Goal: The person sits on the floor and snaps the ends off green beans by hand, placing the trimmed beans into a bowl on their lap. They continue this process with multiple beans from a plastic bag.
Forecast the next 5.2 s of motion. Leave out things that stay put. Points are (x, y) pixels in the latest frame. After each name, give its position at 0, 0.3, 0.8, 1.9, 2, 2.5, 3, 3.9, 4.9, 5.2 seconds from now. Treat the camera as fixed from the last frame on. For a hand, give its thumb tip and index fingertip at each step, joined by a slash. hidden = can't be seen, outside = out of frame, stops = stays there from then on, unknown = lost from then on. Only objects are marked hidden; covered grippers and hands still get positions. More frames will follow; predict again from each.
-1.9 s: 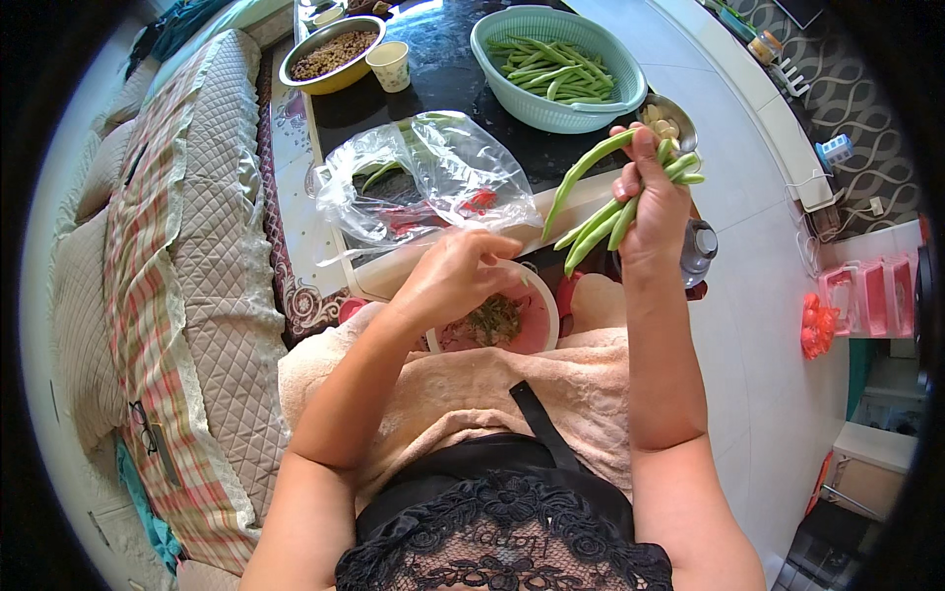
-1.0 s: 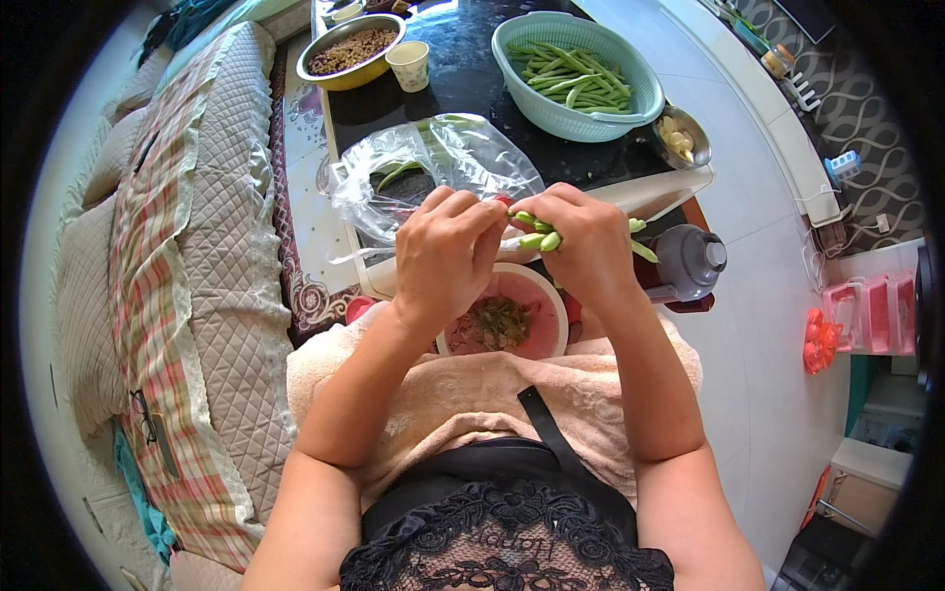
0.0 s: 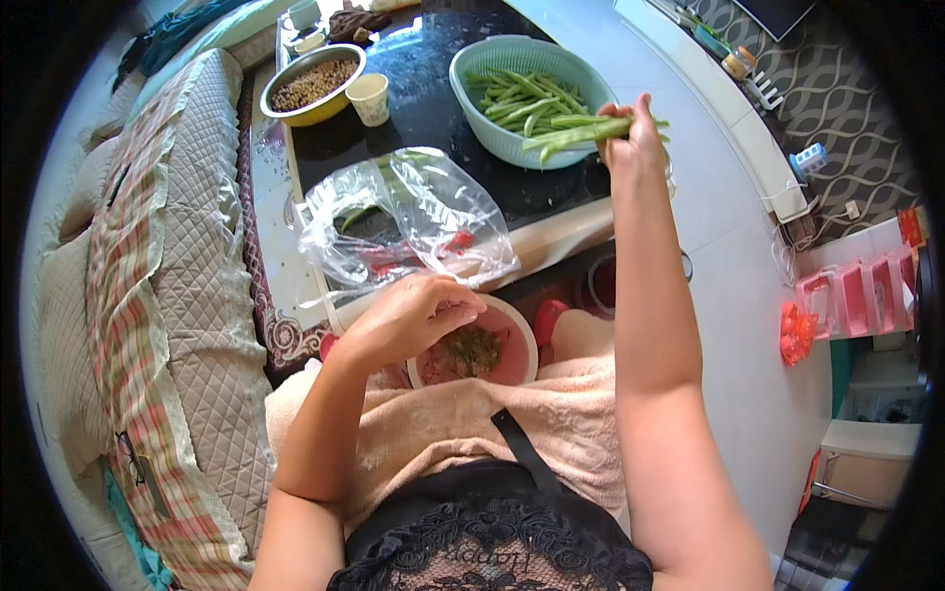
small bunch of green beans: (591, 133) (543, 118) hidden hidden hidden hidden hidden hidden hidden hidden
clear plastic bag with red print: (406, 225) (406, 225) (387, 217) (410, 211) (410, 211) (422, 275) (460, 268) (465, 353) (473, 351) (473, 351)
large bunch of green beans: (381, 192) (381, 192) (381, 192) (395, 190) (395, 190) (417, 260) (261, 252) (255, 226) (340, 201) (396, 202)
left hand: (467, 315)/(474, 308) (411, 275)/(406, 277) (387, 212)/(383, 166) (387, 207)/(390, 176) (385, 205)/(390, 174) (410, 289)/(414, 250) (239, 217)/(232, 209) (216, 208)/(223, 208) (354, 191)/(343, 161) (400, 210)/(416, 174)
right hand: (647, 92)/(628, 102) (588, 66)/(615, 71) (454, 229)/(464, 211) (477, 191)/(489, 98) (474, 197)/(485, 100) (515, 213)/(512, 131) (591, 226)/(565, 201) (502, 340)/(493, 334) (527, 193)/(538, 211) (518, 203)/(531, 218)

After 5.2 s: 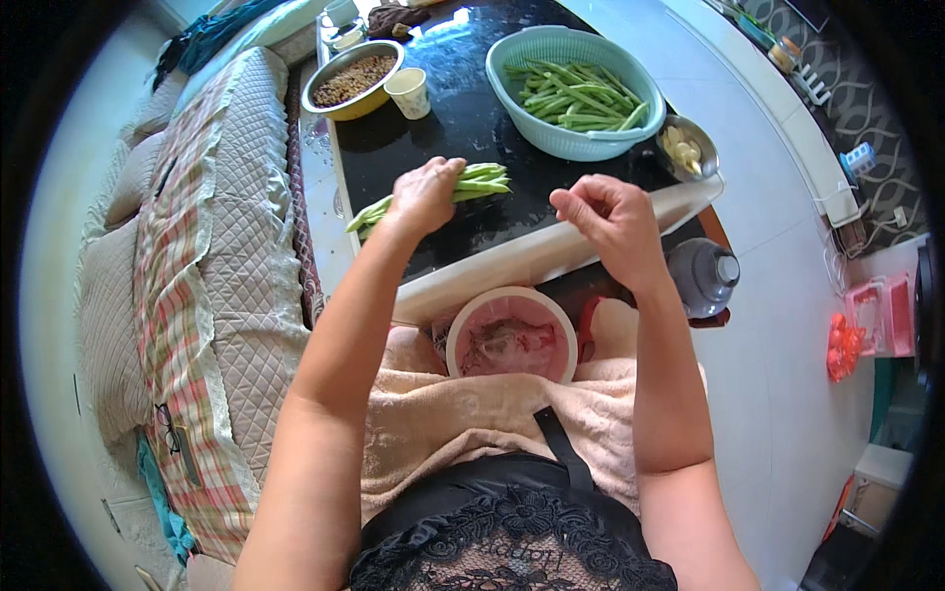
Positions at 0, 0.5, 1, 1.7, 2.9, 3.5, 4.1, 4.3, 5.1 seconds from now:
long wavy green bean: hidden hidden (486, 166) (501, 196) (580, 194) (564, 207) (551, 210) (522, 202) (617, 221)
left hand: (443, 200)/(459, 164) (453, 205)/(454, 190) (456, 187)/(459, 173) (482, 201)/(484, 176) (501, 272)/(496, 273) (478, 227)/(480, 210) (485, 219)/(488, 209) (499, 226)/(507, 220) (426, 206)/(425, 199)
right hand: (553, 194)/(569, 210) (556, 190)/(574, 208) (588, 160)/(575, 164) (522, 215)/(522, 199) (658, 147)/(646, 134) (639, 148)/(626, 133) (506, 225)/(507, 204) (528, 199)/(525, 185) (662, 145)/(642, 144)

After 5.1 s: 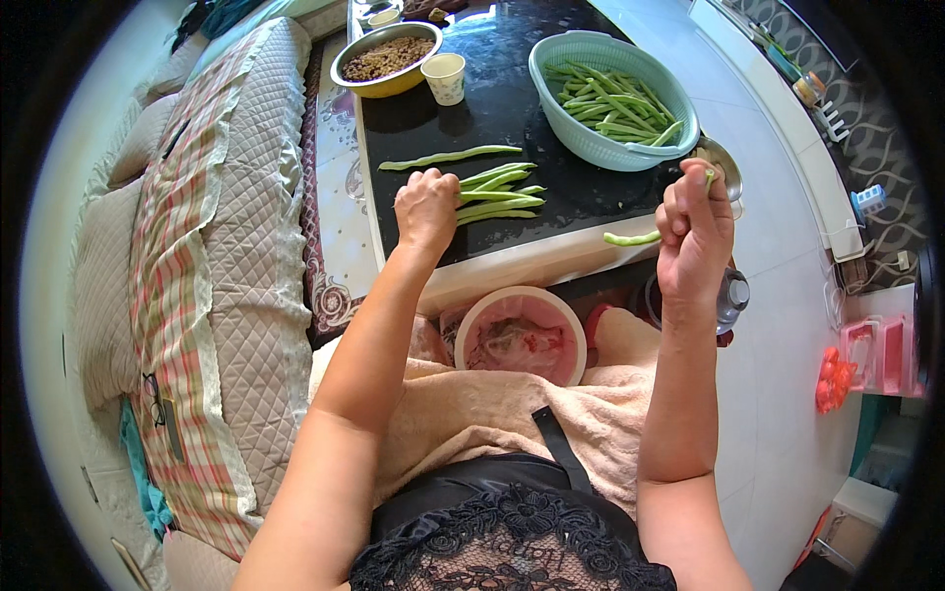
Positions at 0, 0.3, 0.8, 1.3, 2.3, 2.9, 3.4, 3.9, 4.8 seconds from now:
long wavy green bean: (654, 236) (640, 252) (609, 209) (553, 238) (673, 217) (602, 243) (596, 260) (669, 243) (677, 240)
green bean: (470, 195) (475, 152) (582, 242) (601, 241) (656, 190) (585, 210) (569, 224) (655, 200) (672, 191)
left hand: (451, 197)/(450, 190) (449, 167)/(449, 159) (543, 229)/(546, 204) (523, 222)/(522, 214) (508, 314)/(502, 313) (562, 238)/(563, 194) (541, 227)/(540, 224) (524, 249)/(525, 245) (550, 289)/(541, 294)
right hand: (706, 171)/(686, 167) (677, 172)/(653, 181) (575, 200)/(573, 181) (563, 236)/(548, 210) (740, 178)/(723, 162) (633, 172)/(609, 167) (628, 172)/(609, 169) (732, 174)/(716, 164) (752, 182)/(739, 170)

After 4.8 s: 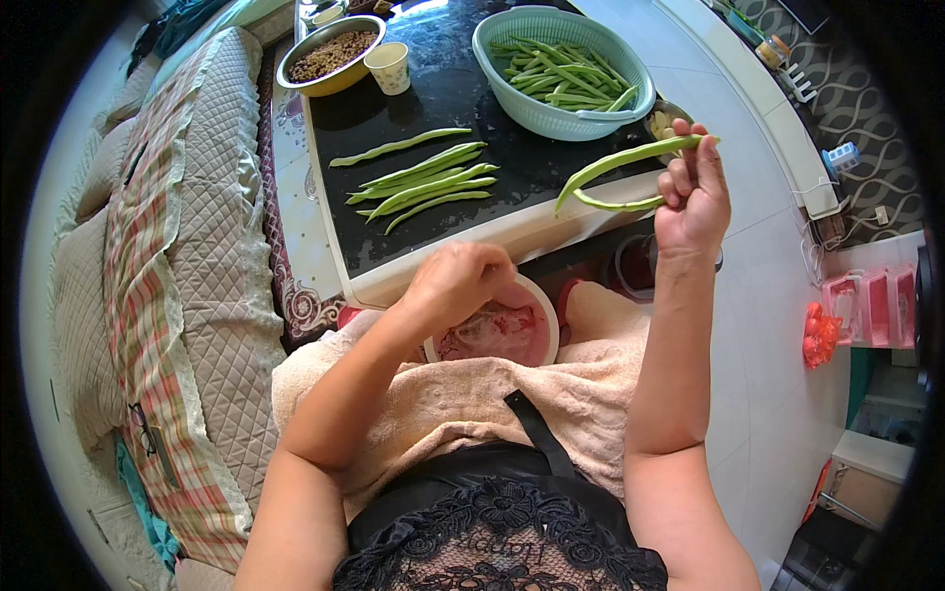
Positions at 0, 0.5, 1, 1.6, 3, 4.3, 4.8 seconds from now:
long wavy green bean: (638, 205) (611, 218) (614, 210) (618, 201) (581, 182) (551, 164) hidden
green bean: (628, 155) (572, 156) (488, 207) (591, 183) (567, 165) (526, 185) hidden
left hand: (509, 269)/(502, 275) (497, 217)/(499, 216) (470, 211)/(477, 200) (478, 281)/(488, 273) (463, 195)/(469, 189) (432, 192)/(432, 190) (418, 223)/(409, 211)
right hand: (713, 138)/(698, 127) (660, 128)/(654, 119) (498, 215)/(497, 198) (666, 129)/(656, 117) (579, 138)/(537, 142) (528, 168)/(500, 161) (606, 135)/(574, 153)

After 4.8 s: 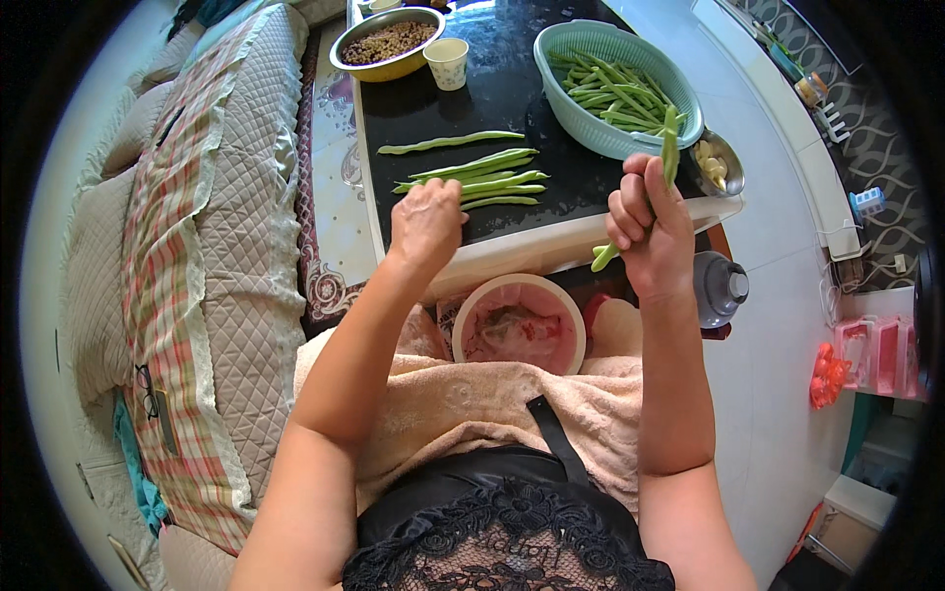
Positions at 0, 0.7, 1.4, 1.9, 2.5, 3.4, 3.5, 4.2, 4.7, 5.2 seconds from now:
thin curved green bean: (480, 202) (569, 200) (529, 210) (570, 208) (616, 208) hidden hidden hidden hidden hidden
green bean: hidden hidden hidden hidden hidden hidden hidden hidden (492, 173) (565, 256)
left hand: (463, 221)/(454, 208) (524, 260)/(528, 255) (517, 214)/(520, 209) (512, 212)/(521, 207) (522, 280)/(513, 285) (518, 226)/(510, 220) (519, 225)/(513, 219) (488, 220)/(485, 196) (474, 194)/(467, 183) (528, 215)/(525, 186)
right hand: (665, 161)/(633, 174) (608, 170)/(589, 157) (562, 221)/(556, 201) (546, 218)/(537, 200) (669, 158)/(656, 148) (552, 226)/(545, 220) (553, 225)/(546, 217) (693, 162)/(669, 154) (631, 166)/(624, 162) (540, 203)/(546, 189)

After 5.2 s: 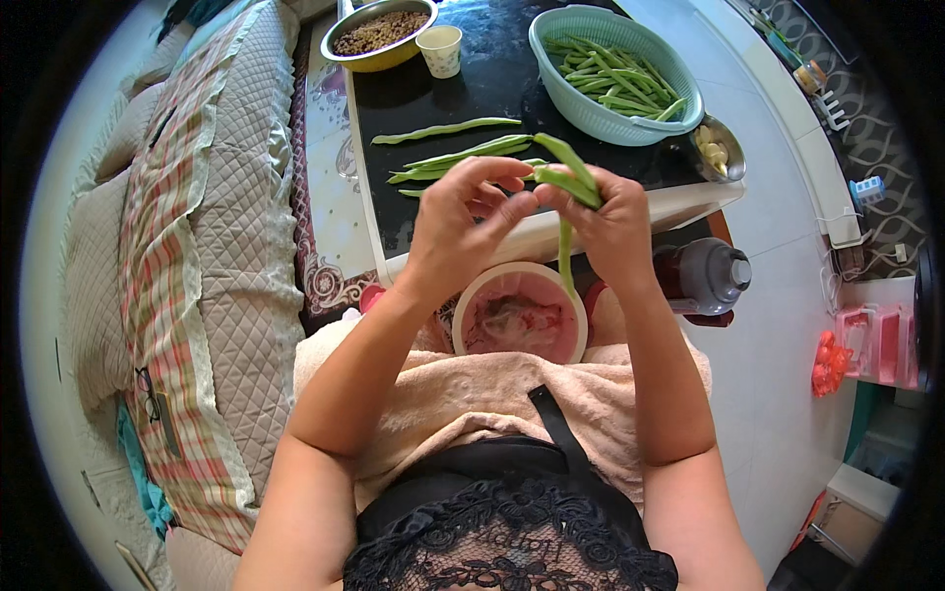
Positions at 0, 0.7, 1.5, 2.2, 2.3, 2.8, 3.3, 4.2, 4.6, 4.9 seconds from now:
green bean: (565, 244) (611, 209) (655, 174) (565, 205) (580, 219) (594, 198) (698, 220) hidden hidden hidden
green bean: hidden hidden (487, 184) (487, 184) (487, 184) (487, 184) (487, 184) (573, 188) (550, 200) (532, 209)
left hand: (527, 203)/(523, 174) (510, 205)/(519, 200) (508, 294)/(508, 289) (500, 209)/(507, 200) (497, 215)/(510, 203) (532, 237)/(541, 236) (486, 223)/(487, 208) (518, 241)/(522, 232) (522, 202)/(524, 192) (518, 211)/(517, 207)
right hand: (539, 190)/(545, 176) (537, 214)/(534, 193) (739, 146)/(730, 139) (590, 180)/(597, 159) (543, 214)/(541, 195) (615, 148)/(605, 143) (761, 162)/(731, 151) (603, 152)/(598, 139) (557, 207)/(546, 181) (550, 222)/(537, 198)

